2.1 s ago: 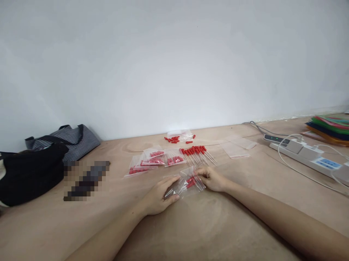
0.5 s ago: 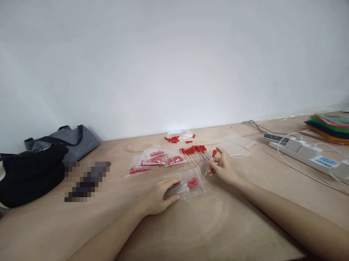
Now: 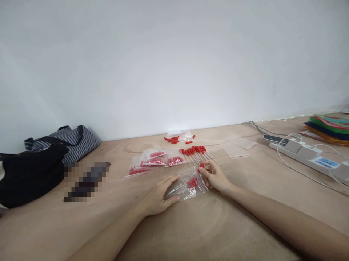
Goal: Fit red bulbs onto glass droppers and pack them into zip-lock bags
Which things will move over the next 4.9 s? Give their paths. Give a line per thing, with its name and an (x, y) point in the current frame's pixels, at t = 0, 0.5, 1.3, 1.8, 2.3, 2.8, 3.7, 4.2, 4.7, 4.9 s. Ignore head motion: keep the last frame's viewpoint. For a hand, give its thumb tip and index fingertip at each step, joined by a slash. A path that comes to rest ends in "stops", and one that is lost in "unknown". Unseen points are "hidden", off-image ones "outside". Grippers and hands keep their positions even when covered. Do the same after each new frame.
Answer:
glass dropper with red bulb: (194, 174) (187, 183) hidden hidden hidden hidden hidden hidden hidden hidden
glass dropper with red bulb: hidden hidden hidden (209, 157) (198, 169) (184, 183) hidden hidden hidden hidden
glass dropper with red bulb: hidden hidden hidden hidden hidden (209, 155) (209, 156) (210, 163) (200, 170) (189, 179)
right hand: (198, 167)/(202, 166) (192, 175)/(192, 180) unknown

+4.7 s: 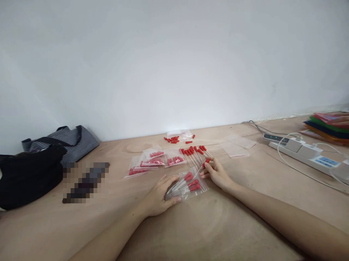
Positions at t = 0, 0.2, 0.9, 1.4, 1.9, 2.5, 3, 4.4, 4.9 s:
clear zip-lock bag: (187, 185) (186, 185) (185, 186) (184, 186) (185, 186) (181, 185) (177, 179) (176, 177) (177, 176)
glass dropper with red bulb: (200, 170) (189, 179) (186, 182) hidden hidden hidden hidden hidden hidden
left hand: (180, 199)/(182, 178) (180, 199)/(182, 177) (180, 199)/(182, 178) (179, 199)/(182, 178) (178, 199)/(184, 181) (185, 201)/(192, 192) (181, 201)/(181, 196) (175, 189)/(179, 189) (179, 189)/(182, 189)
right hand: (203, 163)/(205, 160) (198, 170)/(197, 169) (193, 180)/(196, 181) (194, 181)/(195, 181) (197, 187)/(199, 181) (204, 181)/(196, 178) (194, 184)/(193, 184) (190, 184)/(187, 182) (184, 188)/(184, 187)

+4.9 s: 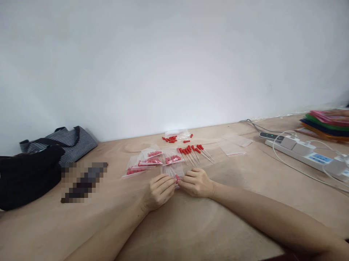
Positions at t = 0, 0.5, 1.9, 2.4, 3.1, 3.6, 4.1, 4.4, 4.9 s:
clear zip-lock bag: (173, 175) (173, 176) (173, 178) (174, 183) (164, 154) stops
clear zip-lock bag: (232, 148) (232, 148) (232, 148) (232, 148) (232, 147) (212, 153) (183, 185) stops
left hand: (175, 187)/(178, 187) (165, 185)/(171, 185) (168, 191)/(172, 187) (164, 186)/(173, 183) (159, 161)/(167, 156) (166, 177)/(171, 167) (180, 195)/(184, 181) (178, 198)/(181, 185) (181, 198)/(184, 184)
right hand: (181, 186)/(181, 185) (182, 182)/(180, 181) (191, 177)/(187, 180) (201, 163)/(200, 163) (223, 150)/(228, 151) (209, 152)/(204, 151) (199, 155)/(197, 154) (200, 151)/(203, 149) (200, 152)/(204, 152)

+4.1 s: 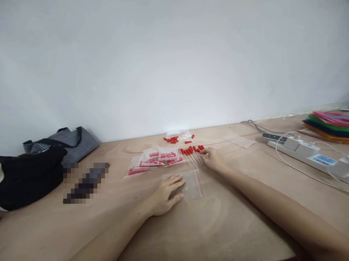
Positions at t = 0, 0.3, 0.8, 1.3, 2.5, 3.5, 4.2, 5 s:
glass dropper with red bulb: (208, 154) (209, 154) (211, 153) (210, 170) (194, 183) (179, 192) (187, 188) (186, 188)
glass dropper with red bulb: hidden hidden hidden (203, 167) (203, 167) (203, 167) (214, 164) (197, 183)
right hand: (201, 156)/(199, 155) (202, 152)/(205, 150) (202, 152)/(206, 152) (204, 168)/(203, 163) (198, 178)/(199, 175) (198, 168)/(200, 166) (214, 158)/(215, 149) (203, 180)/(204, 178)

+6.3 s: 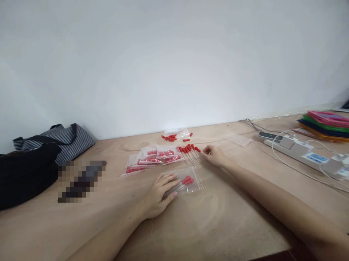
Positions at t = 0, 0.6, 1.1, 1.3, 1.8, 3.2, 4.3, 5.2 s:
glass dropper with red bulb: (203, 154) (212, 157) (204, 162) (204, 163) (188, 173) hidden hidden hidden
glass dropper with red bulb: hidden (198, 153) (198, 153) (198, 153) (198, 153) hidden (192, 175) (187, 181)
left hand: (175, 194)/(181, 182) (175, 195)/(181, 185) (175, 195)/(178, 177) (175, 194)/(177, 175) (174, 194)/(177, 174) (172, 192)/(178, 179) stops
right hand: (201, 156)/(203, 155) (211, 153)/(212, 142) (207, 158)/(213, 156) (206, 159)/(213, 158) (194, 168)/(195, 167) unknown

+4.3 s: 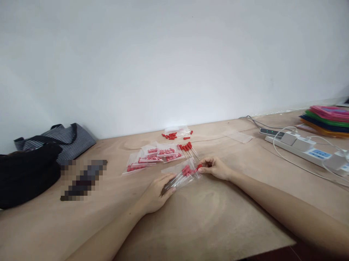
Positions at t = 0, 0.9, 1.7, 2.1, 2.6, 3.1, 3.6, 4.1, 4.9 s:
clear zip-lock bag: (181, 175) (182, 175) (183, 175) (184, 175) (184, 175) (182, 176) (181, 178) (182, 178) (169, 177)
glass dropper with red bulb: (193, 173) (187, 179) hidden hidden hidden hidden hidden hidden hidden
glass dropper with red bulb: (194, 151) (194, 151) (195, 146) (208, 157) (197, 167) (187, 175) hidden hidden hidden
left hand: (174, 188)/(178, 176) (173, 187)/(177, 175) (173, 189)/(177, 176) (173, 188)/(177, 175) (174, 188)/(179, 175) (173, 188)/(178, 176) (174, 188)/(178, 176) (172, 186)/(178, 175) (174, 190)/(180, 190)
right hand: (198, 171)/(198, 169) (194, 175)/(196, 172) (193, 144)/(196, 138) (205, 157)/(212, 146) (199, 161)/(203, 160) (193, 172)/(196, 172) (193, 177)/(199, 179) (194, 179)/(193, 181) (192, 176)/(185, 172)

